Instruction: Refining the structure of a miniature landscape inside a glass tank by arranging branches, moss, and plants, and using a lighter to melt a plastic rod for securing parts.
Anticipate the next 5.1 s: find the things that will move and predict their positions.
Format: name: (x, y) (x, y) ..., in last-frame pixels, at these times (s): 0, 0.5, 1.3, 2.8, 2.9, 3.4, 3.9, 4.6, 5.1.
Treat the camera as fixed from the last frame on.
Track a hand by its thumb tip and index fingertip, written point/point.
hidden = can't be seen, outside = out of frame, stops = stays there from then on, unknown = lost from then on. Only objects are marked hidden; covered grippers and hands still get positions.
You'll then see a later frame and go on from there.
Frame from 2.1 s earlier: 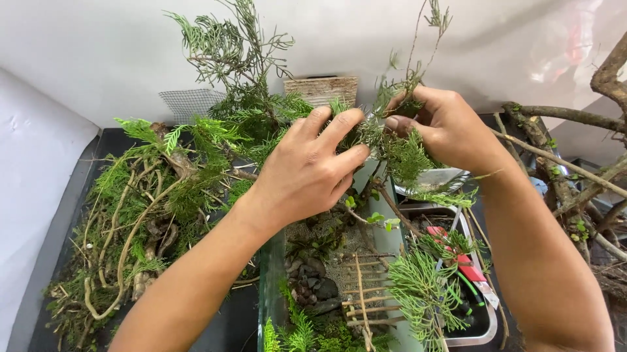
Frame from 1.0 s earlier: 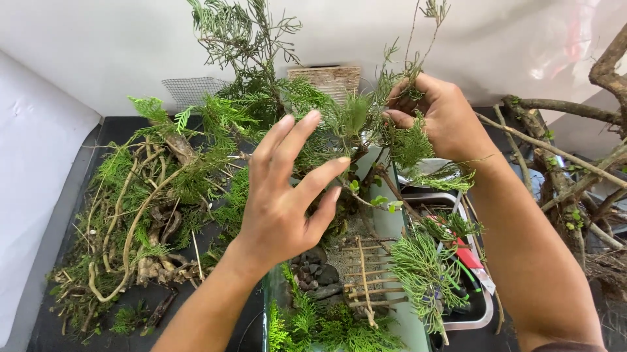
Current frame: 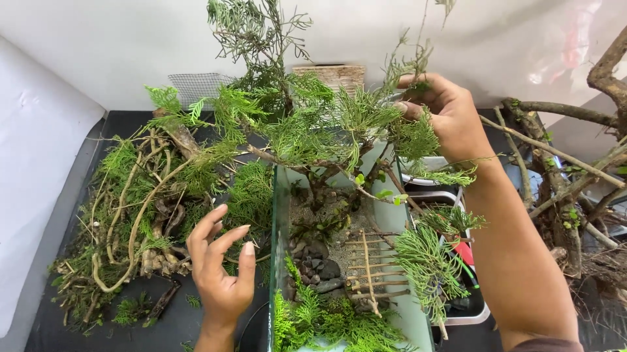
left hand: (249, 245)/(247, 229) (248, 244)/(247, 231) (294, 229)/(302, 222) (299, 221)/(310, 215) (300, 222)/(310, 215) (305, 222)/(314, 216) (328, 201)/(335, 190) (336, 215)/(338, 185) (340, 222)/(339, 193)

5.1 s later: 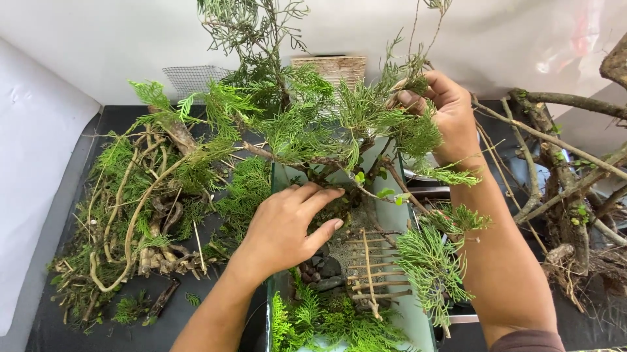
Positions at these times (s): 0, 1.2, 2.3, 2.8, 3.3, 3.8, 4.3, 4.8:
right hand: (397, 91)/(403, 81) (402, 94)/(405, 85) (400, 94)/(404, 84) (401, 94)/(405, 85) (402, 94)/(406, 85) (399, 93)/(402, 81) (404, 91)/(403, 83) (435, 79)/(411, 80)

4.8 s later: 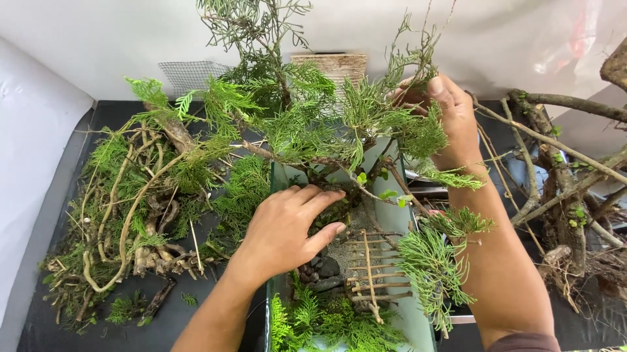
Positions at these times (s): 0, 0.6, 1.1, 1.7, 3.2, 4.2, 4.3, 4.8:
right hand: (439, 79)/(414, 80) (455, 80)/(414, 75) (420, 83)/(411, 61) (399, 97)/(406, 75) (399, 101)/(406, 69) (400, 109)/(400, 73) stops

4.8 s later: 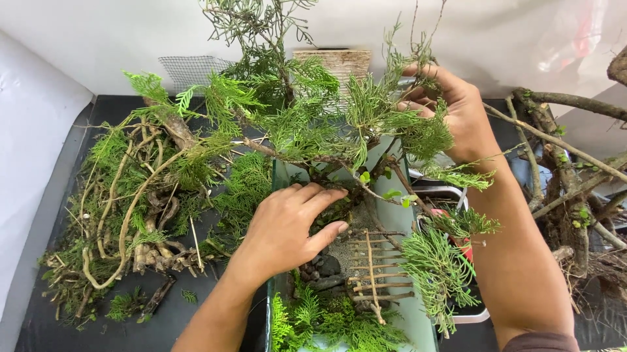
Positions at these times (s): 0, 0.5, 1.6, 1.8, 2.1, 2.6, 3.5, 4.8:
right hand: (406, 109)/(404, 74) (406, 99)/(407, 71) (406, 102)/(411, 72) (406, 104)/(410, 73) (405, 106)/(413, 78) (407, 107)/(416, 79) (407, 106)/(414, 78) (410, 102)/(414, 71)

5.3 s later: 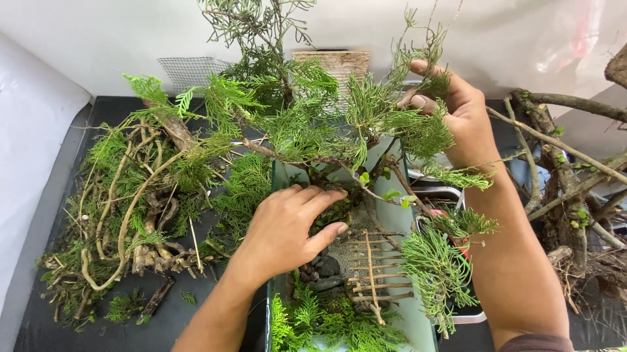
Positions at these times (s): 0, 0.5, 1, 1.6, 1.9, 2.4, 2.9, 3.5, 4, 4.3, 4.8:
right hand: (412, 97)/(412, 65) (412, 94)/(416, 79) (411, 96)/(415, 79) (411, 95)/(416, 78) (411, 95)/(415, 78) (410, 95)/(415, 82) (411, 94)/(414, 81) stops

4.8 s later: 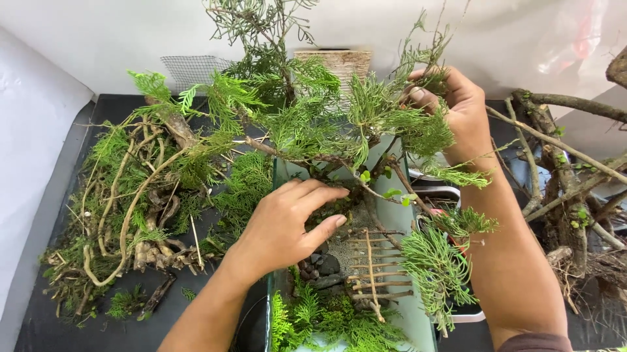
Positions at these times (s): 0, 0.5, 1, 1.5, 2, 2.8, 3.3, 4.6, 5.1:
left hand: (341, 219)/(344, 194) (410, 110)/(413, 77) (441, 112)/(439, 55) (443, 108)/(439, 53) (420, 47)/(412, 8) (428, 62)/(434, 47) (429, 58)/(431, 55) stops
right hand: (410, 91)/(411, 77) (410, 89)/(408, 75) (411, 92)/(413, 61) (413, 87)/(414, 74) (414, 84)/(414, 76) (416, 86)/(415, 75) (430, 84)/(423, 75) (408, 158)/(393, 144) (412, 160)/(391, 137)

